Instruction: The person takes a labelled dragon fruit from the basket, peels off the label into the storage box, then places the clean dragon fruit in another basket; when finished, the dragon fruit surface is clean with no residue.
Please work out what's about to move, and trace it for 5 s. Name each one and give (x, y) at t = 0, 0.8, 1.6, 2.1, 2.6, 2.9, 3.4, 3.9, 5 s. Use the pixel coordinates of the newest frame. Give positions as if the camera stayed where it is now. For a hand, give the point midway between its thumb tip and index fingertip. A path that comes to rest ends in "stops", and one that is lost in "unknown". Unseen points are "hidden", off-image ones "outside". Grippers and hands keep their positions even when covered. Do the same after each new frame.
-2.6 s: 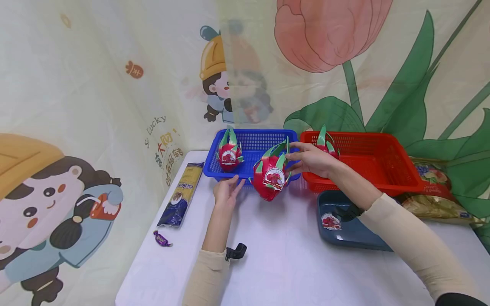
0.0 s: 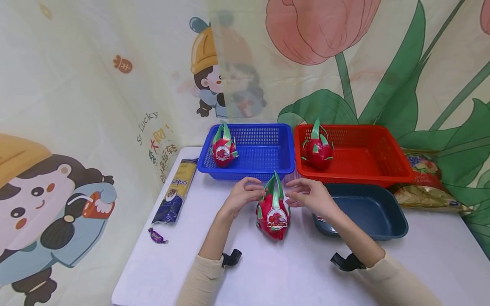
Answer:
round red and white fruit label: (276, 219) (276, 219) (276, 220) (277, 219) (279, 215) (285, 208) (305, 202) (323, 196) (344, 209)
right hand: (287, 191) (281, 209) (281, 210) (281, 210) (283, 205) (290, 198) (308, 193) (326, 187) (345, 203)

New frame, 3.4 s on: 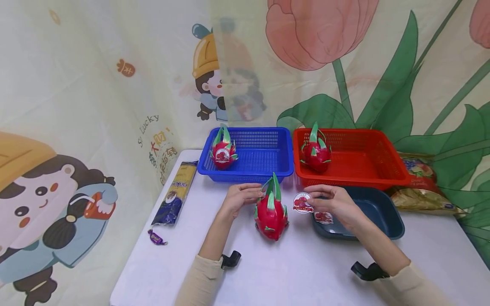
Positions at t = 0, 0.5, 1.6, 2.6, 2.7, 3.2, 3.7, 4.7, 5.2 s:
round red and white fruit label: (303, 203) (321, 197) (342, 211) (342, 216) stops
right hand: (307, 194) (324, 189) (343, 205) (349, 205) (349, 206) (355, 203) (338, 194) (280, 189) (273, 190)

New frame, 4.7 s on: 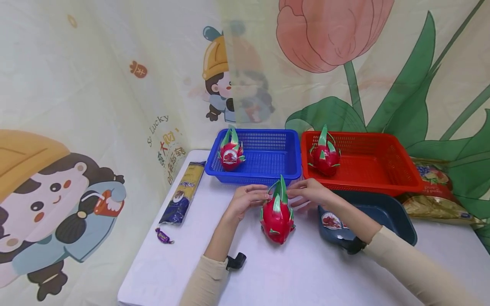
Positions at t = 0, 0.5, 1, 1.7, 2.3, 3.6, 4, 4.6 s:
red dragon fruit with green tips: (277, 219) (277, 220) (280, 221) (296, 217) (326, 185) (363, 153) (364, 156) (359, 161)
left hand: (267, 192) (267, 192) (269, 192) (270, 185) (292, 185) (303, 177) stops
right hand: (287, 192) (280, 192) (281, 193) (298, 186) (333, 158) (376, 130) (379, 130) (371, 136)

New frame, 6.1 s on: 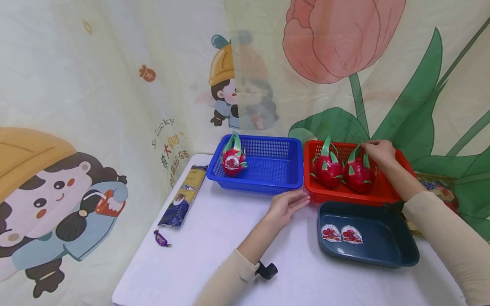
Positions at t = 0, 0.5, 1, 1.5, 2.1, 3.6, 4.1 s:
left hand: (301, 191) (268, 187) (239, 184) (227, 181) (223, 178) stops
right hand: (364, 143) (326, 132) (289, 136) (262, 143) (249, 143) (244, 151) (249, 144)

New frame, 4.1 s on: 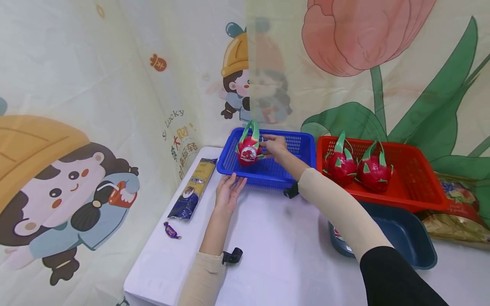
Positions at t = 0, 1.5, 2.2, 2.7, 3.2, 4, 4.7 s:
red dragon fruit with green tips: (249, 150) (280, 153) (295, 175) (301, 194) (301, 215) (298, 228) (296, 227)
round red and white fruit label: (248, 154) (281, 160) (298, 184) (305, 204) (304, 226) (301, 237) (300, 235)
left hand: (232, 174) (233, 174) (234, 174) (233, 174) (233, 174) (233, 174) (262, 186)
right hand: (260, 138) (295, 137) (311, 158) (318, 176) (317, 197) (311, 210) (309, 211)

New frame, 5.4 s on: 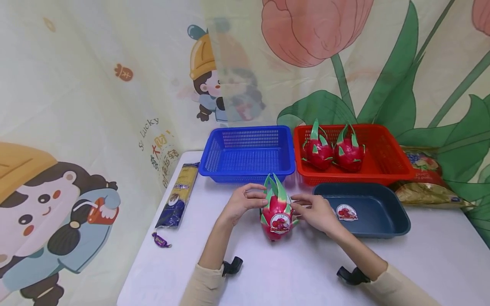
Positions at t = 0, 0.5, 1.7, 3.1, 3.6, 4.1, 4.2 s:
round red and white fruit label: (279, 224) (279, 224) (282, 220) (281, 221) (286, 218) (306, 206) (313, 204)
right hand: (291, 202) (293, 207) (289, 209) (286, 211) (291, 209) (311, 196) (317, 195)

